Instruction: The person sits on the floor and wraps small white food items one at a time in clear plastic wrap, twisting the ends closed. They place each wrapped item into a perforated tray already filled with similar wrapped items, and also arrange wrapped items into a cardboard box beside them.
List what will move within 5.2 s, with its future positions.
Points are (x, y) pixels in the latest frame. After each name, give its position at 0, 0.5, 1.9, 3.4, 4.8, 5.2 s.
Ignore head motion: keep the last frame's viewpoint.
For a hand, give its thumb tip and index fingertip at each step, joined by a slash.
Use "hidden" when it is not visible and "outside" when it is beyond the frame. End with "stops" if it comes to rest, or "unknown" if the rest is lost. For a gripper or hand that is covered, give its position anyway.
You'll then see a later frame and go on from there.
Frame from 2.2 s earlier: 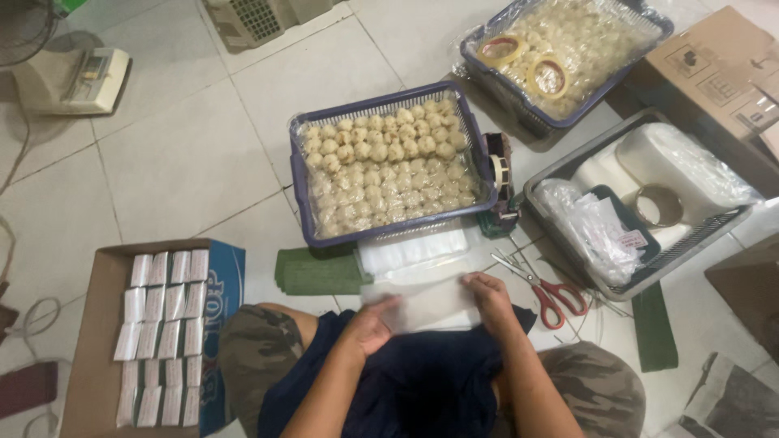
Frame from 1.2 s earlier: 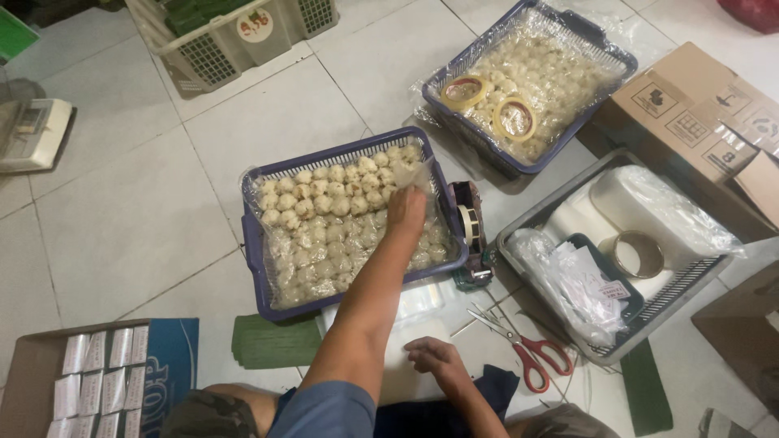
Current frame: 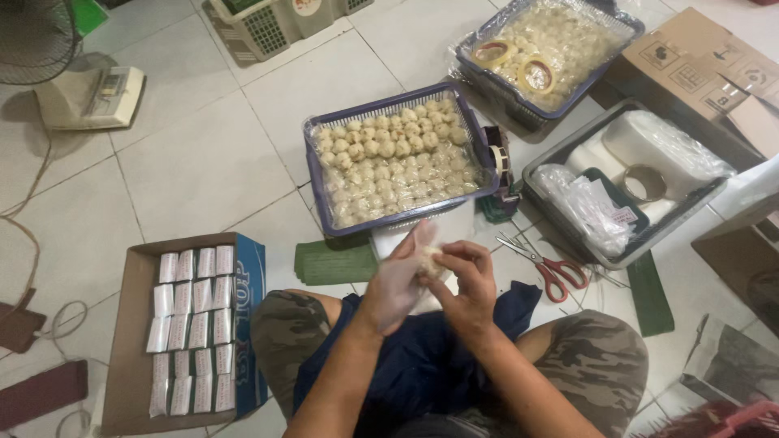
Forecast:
translucent plastic sheet: (402, 270) (403, 251) (415, 271) (410, 281) hidden hidden
white food ball: (428, 262) hidden (415, 272) (398, 283) hidden hidden
green banana leaf wrapper: (336, 262) (336, 262) (336, 262) (374, 289) (426, 268) (436, 289)
left hand: (427, 280)/(441, 262) (375, 255)/(410, 241) (429, 279)/(405, 262) (369, 258)/(399, 261) (416, 274)/(419, 241) (429, 285)/(419, 263)
right hand: (424, 280)/(438, 258) (408, 284)/(412, 264) (425, 293)/(434, 268) (418, 287)/(416, 269) (430, 277)/(437, 253) (440, 289)/(446, 275)

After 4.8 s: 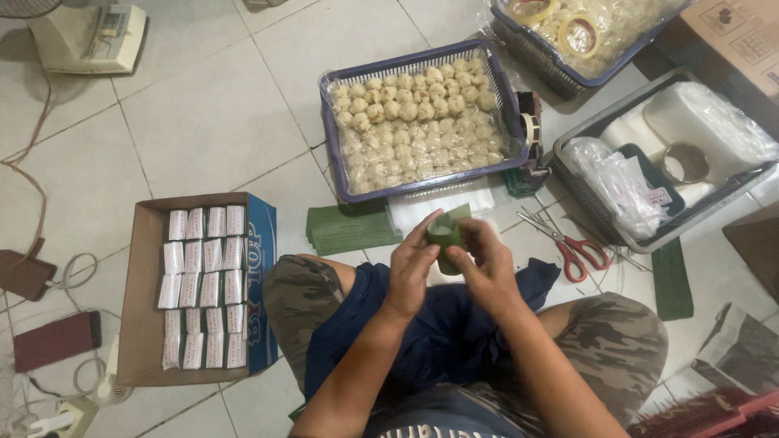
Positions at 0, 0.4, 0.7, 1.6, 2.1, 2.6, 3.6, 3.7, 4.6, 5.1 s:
green banana leaf wrapper: (447, 241) (453, 261) (448, 273) (449, 220) (435, 236) (441, 242) (430, 260) (428, 260) (422, 263) (421, 269)
clear outer plastic wrap: hidden hidden (441, 212) (406, 223) (432, 237) (440, 242) hidden hidden hidden hidden
left hand: (435, 246)/(439, 211) (445, 257)/(435, 234) (436, 260)/(430, 252) (340, 237)/(338, 237) (397, 227)/(410, 233) (442, 246)/(438, 225) (431, 259)/(426, 240) (430, 258)/(425, 240) (424, 260)/(418, 241) (424, 264)/(417, 246)
right hand: (450, 250)/(458, 226) (456, 263)/(463, 248) (452, 269)/(459, 255) (450, 214)/(462, 209) (447, 236)/(453, 223) (458, 242)/(455, 233) (631, 194)/(631, 186) (627, 197)/(629, 190) (532, 224)/(541, 218) (534, 235)/(543, 225)

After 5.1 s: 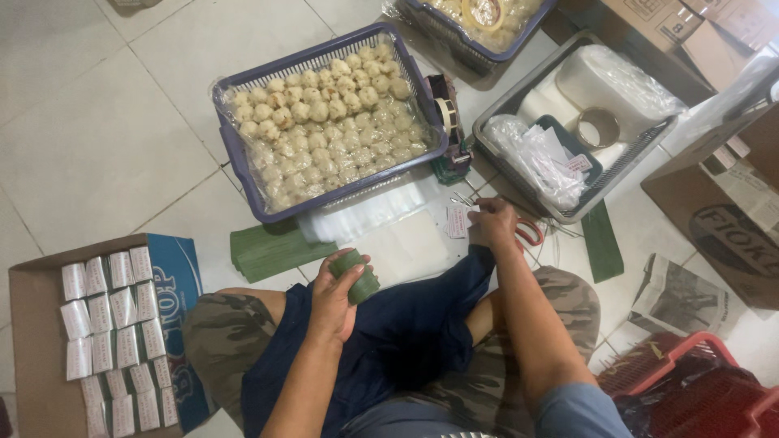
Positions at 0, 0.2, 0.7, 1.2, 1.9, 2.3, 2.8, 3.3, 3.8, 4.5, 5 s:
green banana leaf wrapper: (355, 276) (355, 277) (356, 279) (352, 280) (359, 279) (356, 283) (347, 284) (354, 283) (352, 282) (351, 293) (342, 280)
bunch of printed paper labels: (458, 221) (456, 214) (453, 223) (451, 233) (460, 201) (458, 202) (456, 202) (457, 203) (453, 217) stops
single red-printed paper label: hidden hidden hidden hidden hidden hidden hidden hidden (451, 228) (381, 279) (366, 275)
left hand: (360, 269)/(351, 251) (360, 270)/(351, 251) (361, 272)/(353, 252) (357, 272)/(349, 253) (364, 271)/(356, 252) (360, 274)/(353, 254) (351, 277)/(344, 256) (359, 274)/(351, 257) (357, 273)/(353, 256) (361, 287)/(350, 254) (356, 275)/(342, 238)
right hand: (471, 214)/(478, 202) (469, 207)/(480, 209) (442, 215)/(439, 212) (453, 203)/(453, 195) (451, 210)/(471, 204) (456, 211)/(467, 206) (452, 212)/(463, 206) (455, 209)/(457, 208) (459, 222)/(457, 219) (390, 271)/(388, 248) (373, 263)/(375, 250)

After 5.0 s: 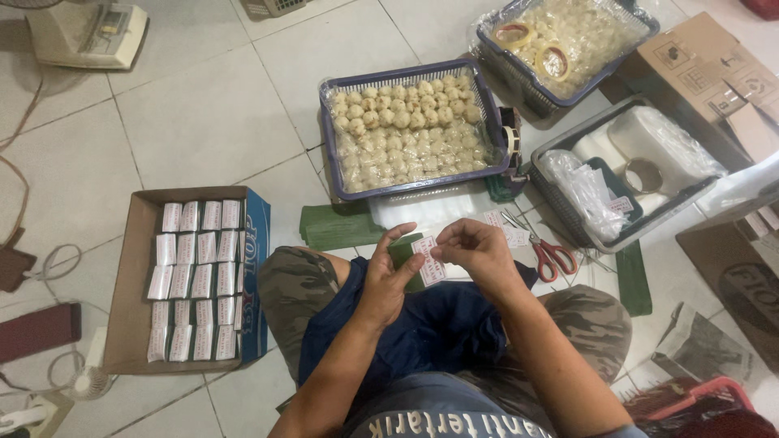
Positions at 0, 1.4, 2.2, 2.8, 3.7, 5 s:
green banana leaf wrapper: (408, 260) (435, 262) (451, 241) (460, 239) (266, 277) hidden
clear outer plastic wrap: hidden (435, 262) (451, 241) (460, 238) (266, 277) hidden
single red-printed paper label: (428, 260) hidden (455, 231) (456, 231) (266, 274) hidden
left hand: (422, 258)/(413, 226) (421, 250)/(423, 250) (444, 251)/(444, 241) (454, 259)/(459, 252) (284, 285)/(259, 282) (428, 266)/(426, 267)
right hand: (437, 251)/(440, 241) (527, 195)/(525, 191) (515, 201)/(517, 200) (466, 249)/(480, 227) (389, 252)/(386, 202) (512, 247)/(511, 241)

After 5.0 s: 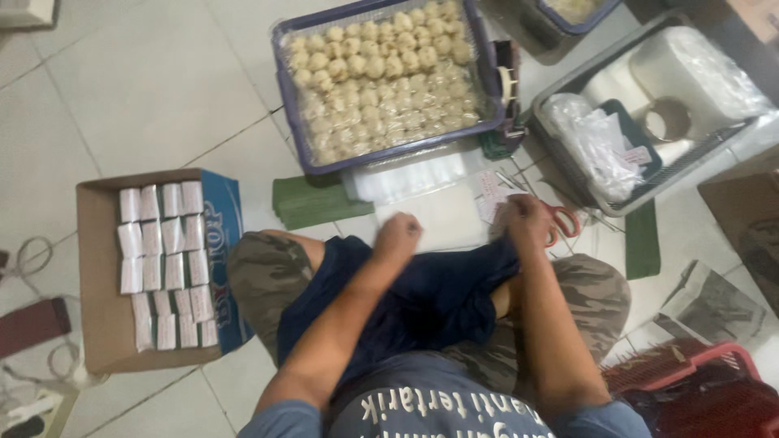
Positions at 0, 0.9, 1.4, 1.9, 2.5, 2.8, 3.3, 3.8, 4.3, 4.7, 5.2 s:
translucent plastic sheet: (432, 219) (423, 219) (432, 219) (408, 216) (310, 51) (302, 55) (353, 118) (383, 213) (387, 197) (370, 193) (405, 192)
white food ball: hidden hidden hidden hidden hidden (322, 74) (367, 138) (415, 198) (392, 213) (371, 204) (400, 204)
left hand: (419, 226)/(418, 228) (445, 236)/(444, 237) (442, 225)/(431, 229) (358, 181)/(362, 176) (329, 92)/(326, 78) (326, 83)/(329, 81) (372, 130)/(369, 128) (399, 211)/(400, 192) (385, 200)/(371, 163) (393, 205)/(362, 174) (415, 215)/(403, 176)
right hand: (511, 201)/(510, 194) (488, 203)/(489, 197) (473, 212)/(472, 206) (448, 234)/(450, 226) (452, 236)/(451, 227) (449, 238)/(451, 228) (451, 211)/(450, 203) (419, 210)/(430, 180) (412, 235)/(393, 213) (418, 213)/(424, 186) (416, 223)/(424, 195)

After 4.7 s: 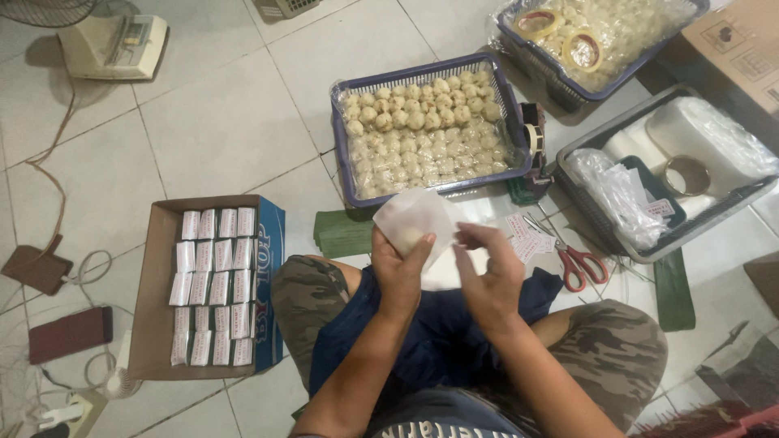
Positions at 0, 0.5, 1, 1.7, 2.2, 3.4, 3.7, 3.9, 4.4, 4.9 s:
translucent plastic sheet: (414, 224) (444, 227) (426, 261) (443, 268) (438, 258) hidden hidden hidden hidden hidden
white food ball: (411, 237) (436, 240) (442, 255) (448, 272) (432, 259) hidden hidden hidden hidden hidden
green banana leaf wrapper: (344, 232) (344, 232) (344, 232) (360, 234) (391, 261) (461, 239) (458, 248) (449, 254) (450, 250) (445, 217)
clear outer plastic wrap: hidden hidden hidden hidden hidden hidden hidden (442, 216) (442, 216) (421, 223)
left hand: (432, 239)/(405, 210) (451, 250)/(441, 215) (426, 249)/(415, 248) (333, 231)/(329, 232) (371, 237)/(401, 244) (458, 258)/(449, 219) (448, 258)/(440, 218) (445, 260)/(429, 227) (395, 228)/(375, 232) (385, 231)/(385, 232)
right hand: (455, 246)/(463, 221) (451, 258)/(459, 232) (440, 270)/(443, 255) (458, 275)/(456, 261) (450, 261)/(450, 243) (460, 264)/(473, 236) (463, 262)/(467, 244) (460, 267)/(469, 248) (457, 261)/(466, 252) (445, 225)/(458, 219)

